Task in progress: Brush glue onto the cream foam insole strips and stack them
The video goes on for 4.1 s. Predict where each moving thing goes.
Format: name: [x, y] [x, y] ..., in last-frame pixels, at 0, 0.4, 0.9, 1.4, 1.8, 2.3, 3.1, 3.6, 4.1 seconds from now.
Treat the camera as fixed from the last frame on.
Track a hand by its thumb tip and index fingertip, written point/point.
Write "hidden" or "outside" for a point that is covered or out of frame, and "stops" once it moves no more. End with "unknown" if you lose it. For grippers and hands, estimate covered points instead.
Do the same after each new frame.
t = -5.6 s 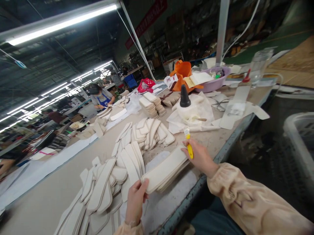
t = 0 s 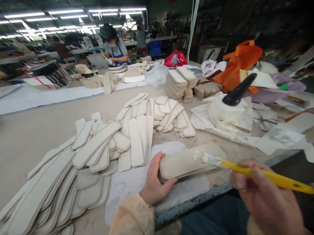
yellow-handled glue brush: [250, 172] [192, 168] [228, 161] [237, 169] [199, 171] [258, 160] [256, 154] [196, 181] [193, 179]
right hand: [252, 169]/[241, 166] [191, 164]/[185, 165] [226, 156]/[219, 158] [232, 163]/[224, 162] [200, 165]/[196, 171] [252, 154]/[248, 165] [252, 150]/[244, 154] [192, 182]/[187, 176] [192, 180]/[186, 175]

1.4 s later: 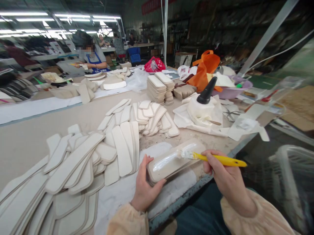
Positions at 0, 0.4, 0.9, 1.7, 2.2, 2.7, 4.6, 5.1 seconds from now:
yellow-handled glue brush: [212, 158] [183, 167] [227, 147] [224, 142] [181, 178] [178, 176] hidden hidden
left hand: [161, 178]/[146, 156] [161, 178]/[146, 156] [160, 177]/[145, 156] [159, 176]/[145, 156] [160, 177]/[146, 156] [162, 179]/[144, 157] [131, 173]/[126, 163] [125, 171]/[127, 167]
right hand: [207, 154]/[202, 155] [183, 162]/[181, 168] [222, 143]/[221, 153] [221, 140]/[217, 144] [178, 180]/[173, 175] [177, 177]/[172, 174] unknown

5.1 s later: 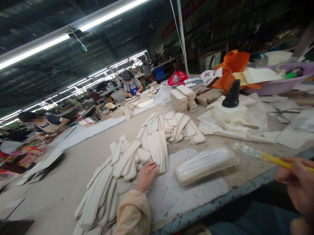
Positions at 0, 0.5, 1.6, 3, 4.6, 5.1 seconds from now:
yellow-handled glue brush: hidden [275, 158] [241, 144] [240, 146] [246, 126] [233, 132]
beige backing strip: [206, 163] [206, 163] [206, 163] [206, 163] [215, 169] [214, 175]
cream foam insole strip: [154, 151] [163, 151] [201, 157] [203, 158] [219, 168] [216, 174]
left hand: [157, 168]/[159, 166] [151, 161]/[150, 157] [178, 163]/[175, 171] [182, 168]/[175, 163] unknown

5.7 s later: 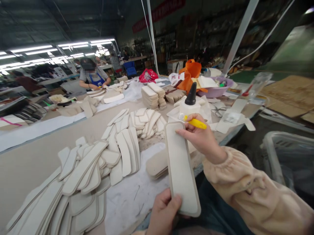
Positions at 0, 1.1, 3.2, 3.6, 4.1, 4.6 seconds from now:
yellow-handled glue brush: [194, 121] [199, 125] [213, 141] [199, 155] [207, 142] [201, 140]
beige backing strip: [182, 168] [184, 171] [74, 176] [79, 173] stops
cream foam insole strip: [182, 168] [184, 171] [74, 176] [79, 172] stops
stack of beige backing strips: [158, 164] [158, 164] [158, 164] [158, 164] [158, 164] [172, 152]
left hand: [181, 195]/[186, 196] [184, 185]/[193, 183] [73, 172]/[63, 175] [154, 179]/[140, 157] [154, 173]/[149, 158] [154, 173]/[154, 160]
right hand: [178, 130]/[188, 121] [183, 133]/[193, 124] [206, 142]/[209, 142] [200, 157]/[192, 153] [199, 145]/[199, 142] [194, 144]/[195, 140]

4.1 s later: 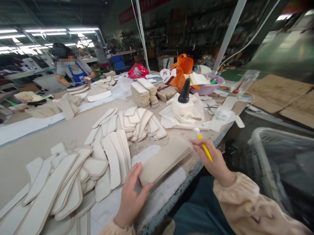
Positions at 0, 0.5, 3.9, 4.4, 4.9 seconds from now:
yellow-handled glue brush: [204, 145] [197, 141] hidden hidden hidden
stack of beige backing strips: [165, 161] [165, 159] hidden hidden [162, 144]
left hand: [147, 182]/[141, 165] [147, 183]/[146, 168] unknown

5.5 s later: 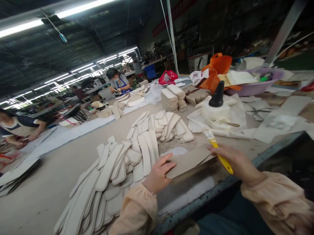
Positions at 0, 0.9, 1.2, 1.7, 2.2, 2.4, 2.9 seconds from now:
stack of beige backing strips: [189, 161] [194, 158] [194, 157] [195, 156] [193, 145] [194, 146] [198, 159]
left hand: [175, 173]/[177, 163] [183, 175]/[178, 153] [183, 171]/[180, 154] [182, 169]/[181, 155] [175, 151]/[178, 147] [178, 152]/[180, 147] [186, 178]/[184, 155]
right hand: [219, 156]/[211, 154] [219, 159]/[211, 154] [218, 156]/[212, 153] [218, 156]/[211, 152] [213, 151]/[208, 146] [219, 149]/[210, 143] [222, 157]/[214, 153]

